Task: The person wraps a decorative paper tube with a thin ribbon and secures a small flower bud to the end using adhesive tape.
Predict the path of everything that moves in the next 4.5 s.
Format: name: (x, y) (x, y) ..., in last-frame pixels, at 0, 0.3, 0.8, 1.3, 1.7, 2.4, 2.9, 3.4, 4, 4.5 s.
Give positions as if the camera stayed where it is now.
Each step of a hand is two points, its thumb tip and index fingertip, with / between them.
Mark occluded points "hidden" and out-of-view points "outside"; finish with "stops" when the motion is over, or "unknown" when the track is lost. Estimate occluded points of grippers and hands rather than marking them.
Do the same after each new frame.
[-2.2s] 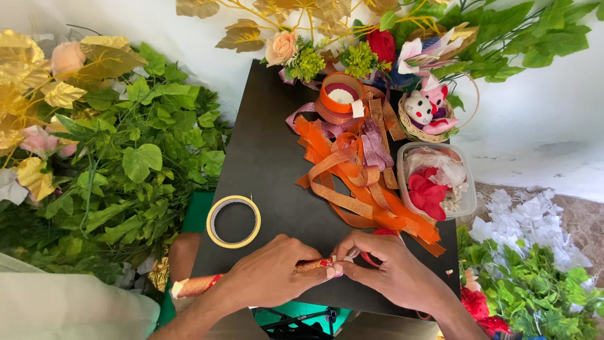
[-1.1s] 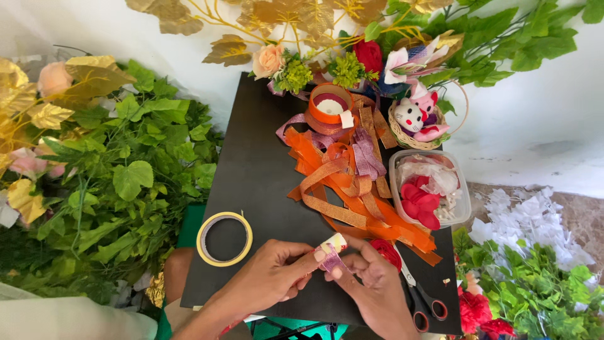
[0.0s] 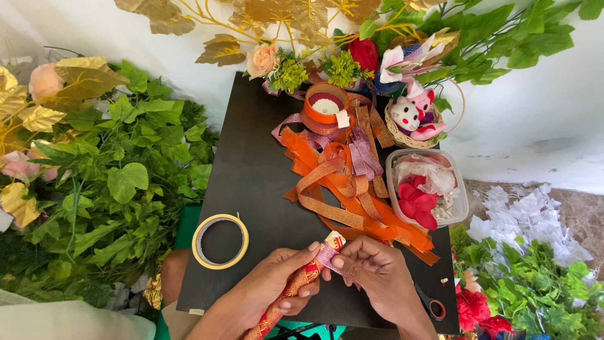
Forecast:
red and gold patterned paper tube: (291, 290) (298, 292) (312, 281) (310, 282) (300, 285) (306, 286) stops
left hand: (320, 242)/(328, 279) (321, 244)/(332, 284) (322, 247)/(326, 254) (326, 252)/(333, 259) (315, 244)/(321, 256) (315, 247)/(333, 266) (317, 249)/(330, 275) (314, 249)/(328, 270) (313, 245)/(322, 277) (312, 247)/(325, 281)
right hand: (334, 260)/(338, 268) (335, 261)/(334, 234) (337, 259)/(332, 258) (331, 258)/(330, 260) (335, 255)/(337, 265) (333, 254)/(329, 244) (330, 257)/(323, 254) (323, 258)/(330, 266) stops

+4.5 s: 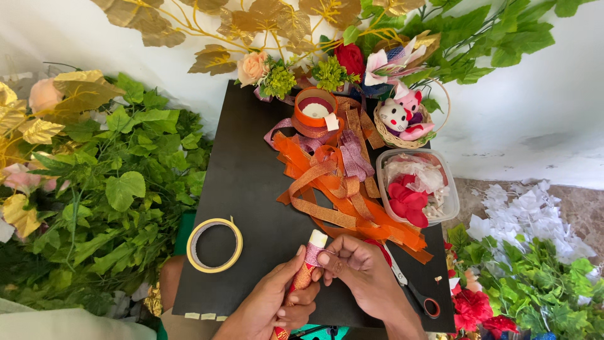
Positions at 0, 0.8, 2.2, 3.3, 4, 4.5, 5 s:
red and gold patterned paper tube: (297, 286) (302, 293) (288, 304) (170, 336) (184, 336) (239, 313) (276, 300)
pink glitter ribbon strip: (314, 254) (313, 260) (301, 268) (175, 275) (190, 280) (244, 266) (281, 254)
small piece of tape: (222, 318) (222, 318) (222, 318) (222, 318) (221, 322) (259, 282) (276, 257)
left hand: (303, 247)/(315, 280) (309, 258)/(324, 274) (293, 261)/(308, 289) (168, 279)/(193, 290) (181, 285)/(204, 296) (238, 270)/(255, 283) (279, 258)/(288, 277)
right hand: (320, 256)/(324, 265) (314, 260)/(314, 265) (301, 267)/(306, 277) (241, 319)/(242, 331) (238, 315)/(240, 323) (278, 280)/(278, 285) (291, 256)/(291, 262)

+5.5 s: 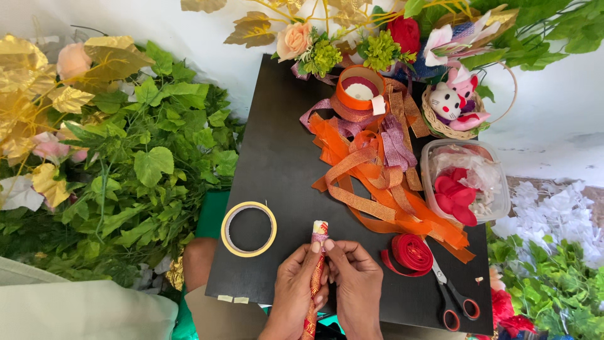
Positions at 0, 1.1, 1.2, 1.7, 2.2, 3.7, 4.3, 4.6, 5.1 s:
red and gold patterned paper tube: (314, 287) (317, 285) (317, 285) (312, 280) (328, 269) (332, 275) (345, 280) (346, 280) (349, 284)
pink glitter ribbon strip: (320, 241) (326, 241) (326, 243) (324, 248) (345, 218) (353, 237) (366, 256) (365, 257) (369, 262)
small piece of tape: (321, 243) (326, 240) (327, 241) (326, 249) (347, 220) (357, 239) hidden hidden hidden
pink glitter ribbon strip: hidden hidden hidden hidden (393, 144) (402, 246) (381, 260) (382, 261) (384, 266)
left hand: (318, 244)/(326, 264) (323, 243)/(329, 273) (322, 244)/(325, 279) (316, 243)/(330, 271) (335, 213)/(356, 234) (349, 230)/(364, 247) (359, 242)/(373, 270) (359, 242)/(375, 271) (366, 247)/(362, 279)
right hand: (327, 241)/(329, 250) (331, 247)/(324, 240) (332, 249)/(324, 243) (335, 247)/(327, 247) (404, 137)/(398, 136) (398, 234)/(386, 230) (380, 254)/(379, 255) (379, 251)/(383, 256) (382, 256)/(380, 245)

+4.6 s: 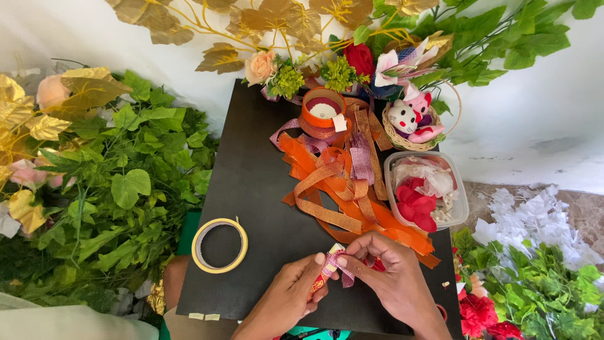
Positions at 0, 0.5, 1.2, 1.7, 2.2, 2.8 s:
red and gold patterned paper tube: (310, 290) (311, 293) (305, 286) (283, 281) (232, 278) (202, 285)
pink glitter ribbon strip: (343, 269) (343, 274) (342, 275) (321, 266) (272, 260) (242, 266)
left hand: (321, 252)/(338, 279) (326, 255)/(324, 288) (339, 268)/(324, 294) (314, 263)/(301, 294) (260, 261)/(251, 291) (228, 266)/(228, 294)
right hand: (337, 259)/(342, 264) (340, 263)/(340, 254) (341, 270)/(332, 257) (347, 270)/(347, 257) (246, 333)/(244, 327) (225, 320)/(226, 324)

